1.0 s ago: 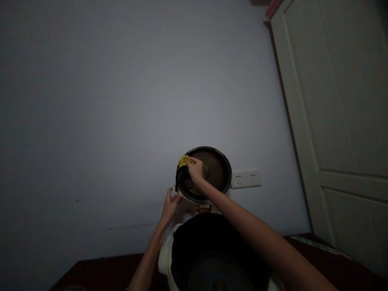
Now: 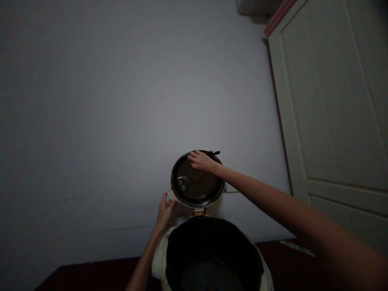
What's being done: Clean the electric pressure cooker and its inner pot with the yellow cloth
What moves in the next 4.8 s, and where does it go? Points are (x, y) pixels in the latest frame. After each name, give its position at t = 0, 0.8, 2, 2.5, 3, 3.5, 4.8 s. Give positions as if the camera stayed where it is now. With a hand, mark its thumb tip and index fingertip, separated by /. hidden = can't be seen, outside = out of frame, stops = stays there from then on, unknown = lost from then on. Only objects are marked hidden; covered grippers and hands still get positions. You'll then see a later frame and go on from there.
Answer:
yellow cloth: (207, 155) (230, 189) (170, 190) (189, 200) (179, 197) (187, 198) (228, 191)
left hand: (177, 199)/(171, 191) (178, 199)/(172, 192) (161, 195)/(172, 193) (162, 194)/(174, 192) stops
right hand: (192, 164)/(191, 165) (219, 185)/(216, 187) (173, 196)/(168, 194) (189, 209)/(187, 210) (179, 210)/(178, 208) (187, 208)/(184, 208) (221, 207)/(222, 209)

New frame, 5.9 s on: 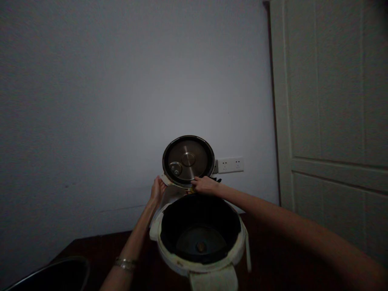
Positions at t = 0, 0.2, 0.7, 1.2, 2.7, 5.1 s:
yellow cloth: (203, 185) (192, 189) (206, 184) (201, 191) (272, 255) (272, 255)
white pressure cooker lid: (189, 162) (189, 162) (189, 162) (189, 162) (188, 162) (199, 186)
left hand: (159, 178)/(167, 174) (160, 178)/(167, 175) (159, 177)/(167, 175) (160, 177)/(168, 174) (162, 171)/(166, 174) (164, 196)/(168, 190)
right hand: (196, 190)/(197, 192) (193, 192)/(192, 192) (202, 191)/(202, 193) (206, 191)/(197, 192) (246, 217)/(243, 216) (232, 180)/(222, 182)

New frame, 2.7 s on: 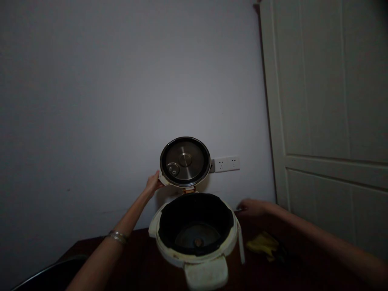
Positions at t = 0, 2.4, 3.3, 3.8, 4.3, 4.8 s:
white pressure cooker lid: (185, 162) (195, 184) (198, 205) (198, 207) (198, 212) (198, 214)
left hand: (160, 172)/(164, 175) (162, 195)/(166, 190) (162, 200)/(170, 189) (161, 202)/(169, 190) (162, 207)/(169, 193) (161, 207)/(170, 193)
right hand: (241, 213)/(239, 213) (226, 178)/(217, 181) (236, 201)/(222, 185) (235, 204)/(222, 187) (236, 210)/(222, 190) (237, 213)/(223, 191)

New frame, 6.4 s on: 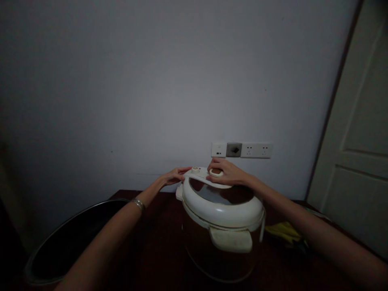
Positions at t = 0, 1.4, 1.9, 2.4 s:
white pressure cooker lid: (222, 196) (217, 196) (218, 189) (219, 182)
left hand: (184, 182)/(193, 170) (215, 166)/(214, 172) unknown

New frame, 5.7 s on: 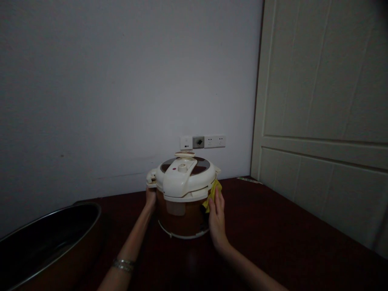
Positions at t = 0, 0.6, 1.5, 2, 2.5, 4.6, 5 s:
yellow cloth: (212, 196) (211, 188) (216, 166) (218, 171) (215, 166) (173, 200) (196, 194)
left hand: (157, 181)/(158, 181) (156, 183)/(156, 182) (156, 183)/(156, 182) (156, 182)/(157, 183) (155, 181)/(159, 182) (136, 174)/(144, 172) (190, 188)/(189, 168)
right hand: (212, 199)/(215, 187) (209, 197)/(211, 183) (211, 160)/(208, 160) (216, 163)/(213, 166) (214, 161)/(213, 163) (169, 217)/(155, 211) (201, 179)/(194, 170)

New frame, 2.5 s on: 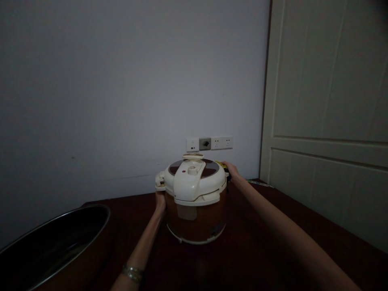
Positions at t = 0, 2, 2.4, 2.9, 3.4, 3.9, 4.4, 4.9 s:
yellow cloth: (224, 168) (183, 204) (210, 199) (163, 177) (153, 181) (155, 196) (170, 196) (177, 203)
left hand: (163, 183)/(166, 184) (145, 177)/(152, 175) (204, 193)/(200, 172) (162, 166)/(156, 164) (157, 174)/(159, 177) (156, 187)/(159, 191) (177, 201)/(175, 187) (182, 206)/(174, 190)
right hand: (222, 163)/(221, 165) (180, 222)/(166, 216) (214, 183)/(206, 174) (231, 166)/(221, 162) (230, 169)/(226, 168) (225, 172)/(223, 169) stops

